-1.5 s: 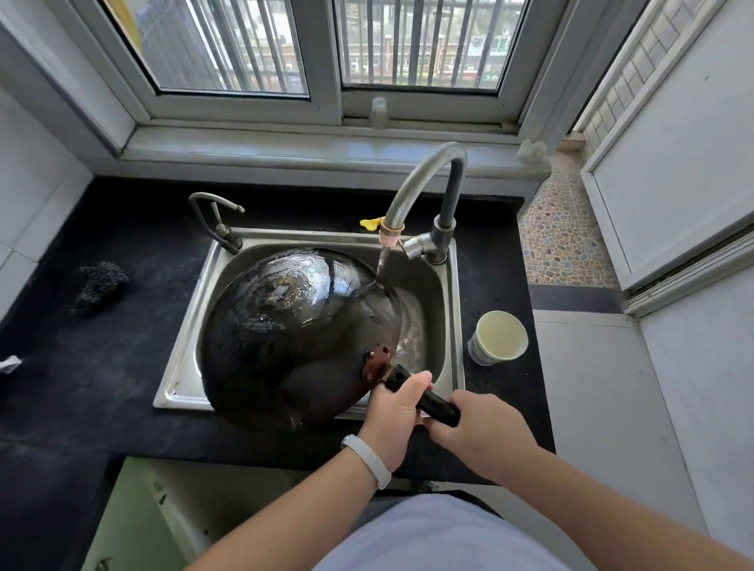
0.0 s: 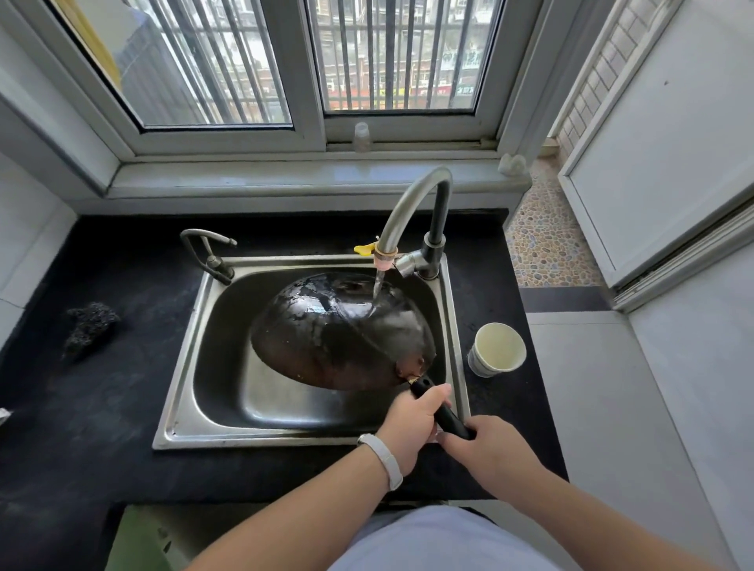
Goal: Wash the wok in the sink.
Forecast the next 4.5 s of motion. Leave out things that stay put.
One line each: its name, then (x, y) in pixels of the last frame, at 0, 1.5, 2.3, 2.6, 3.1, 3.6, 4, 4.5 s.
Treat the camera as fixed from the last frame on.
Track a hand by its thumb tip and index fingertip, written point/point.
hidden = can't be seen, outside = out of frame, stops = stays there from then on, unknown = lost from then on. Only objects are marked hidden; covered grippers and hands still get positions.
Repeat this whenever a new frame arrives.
dark wok with black handle: (342, 332) (374, 317) (341, 338) (322, 338) (269, 346) (269, 342) (268, 338) (258, 350)
left hand: (449, 388)/(448, 404) (463, 395)/(454, 409) (445, 410)/(439, 419) (423, 400)/(419, 407) (390, 388)/(389, 403) (377, 381)/(370, 397) (379, 379)/(377, 391) (375, 392)/(373, 398)
right hand: (437, 435)/(461, 456) (442, 436)/(456, 464) (430, 451)/(446, 473) (416, 438)/(435, 454) (397, 448)/(400, 450) (382, 462)/(384, 457) (399, 435)/(407, 424) (392, 453)/(406, 446)

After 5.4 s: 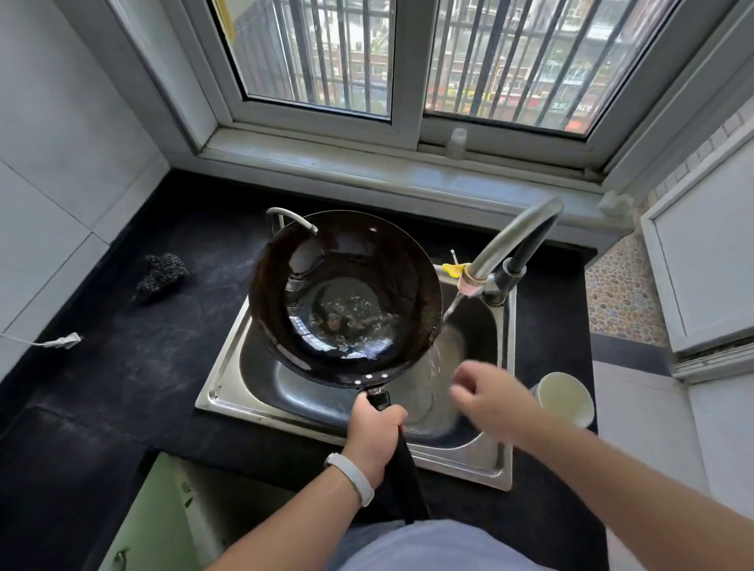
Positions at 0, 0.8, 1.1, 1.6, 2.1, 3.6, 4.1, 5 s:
dark wok with black handle: (346, 300) (345, 294) (345, 293) (343, 300) (347, 303) (355, 352) (363, 368) (270, 471)
metal faucet lever handle: (457, 266) hidden hidden (470, 252) (467, 271) stops
left hand: (400, 416)/(393, 408) (394, 405)/(389, 396) (388, 404)/(383, 397) (383, 410)/(378, 404) (399, 416)/(392, 407) (456, 439)/(447, 440) (475, 454)/(458, 450) (442, 488)/(435, 498)
right hand: (451, 388)/(453, 390) (457, 289)/(447, 253) unknown

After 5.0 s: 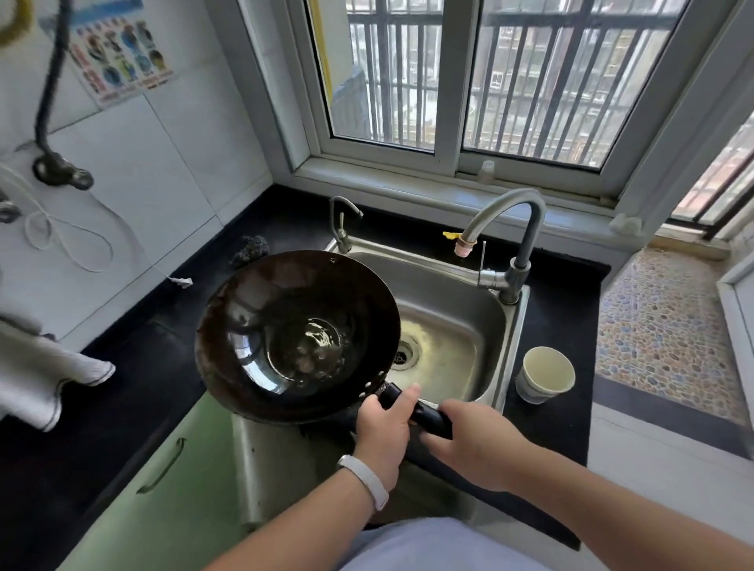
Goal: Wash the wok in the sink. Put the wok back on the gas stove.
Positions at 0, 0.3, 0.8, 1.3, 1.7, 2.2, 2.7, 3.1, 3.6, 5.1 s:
dark wok with black handle: (298, 337) (195, 374) outside outside hidden hidden hidden hidden hidden hidden
left hand: (417, 388)/(413, 401) (336, 414)/(329, 426) (151, 561)/(166, 570) outside outside unknown
right hand: (421, 432)/(436, 432) (337, 469)/(361, 466) outside outside outside unknown

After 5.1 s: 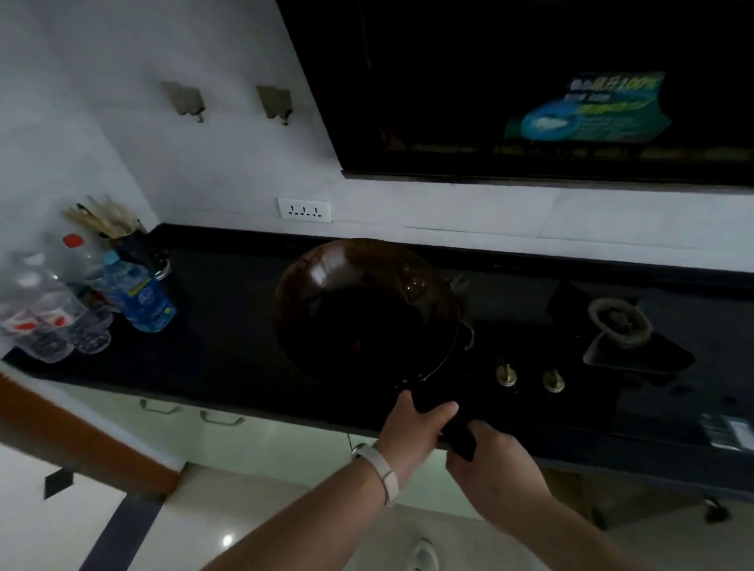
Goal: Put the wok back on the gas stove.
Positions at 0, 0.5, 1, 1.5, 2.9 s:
dark wok with black handle: (368, 316) (415, 269) (426, 267) (424, 259) (422, 260)
left hand: (457, 403)/(438, 407) (481, 350)/(462, 351) (456, 352)/(454, 349) (427, 336)/(426, 332) (339, 292)/(338, 281)
right hand: (452, 452)/(456, 447) (468, 378)/(475, 383) (439, 370)/(447, 371) (398, 351)/(407, 358) (384, 319)/(400, 302)

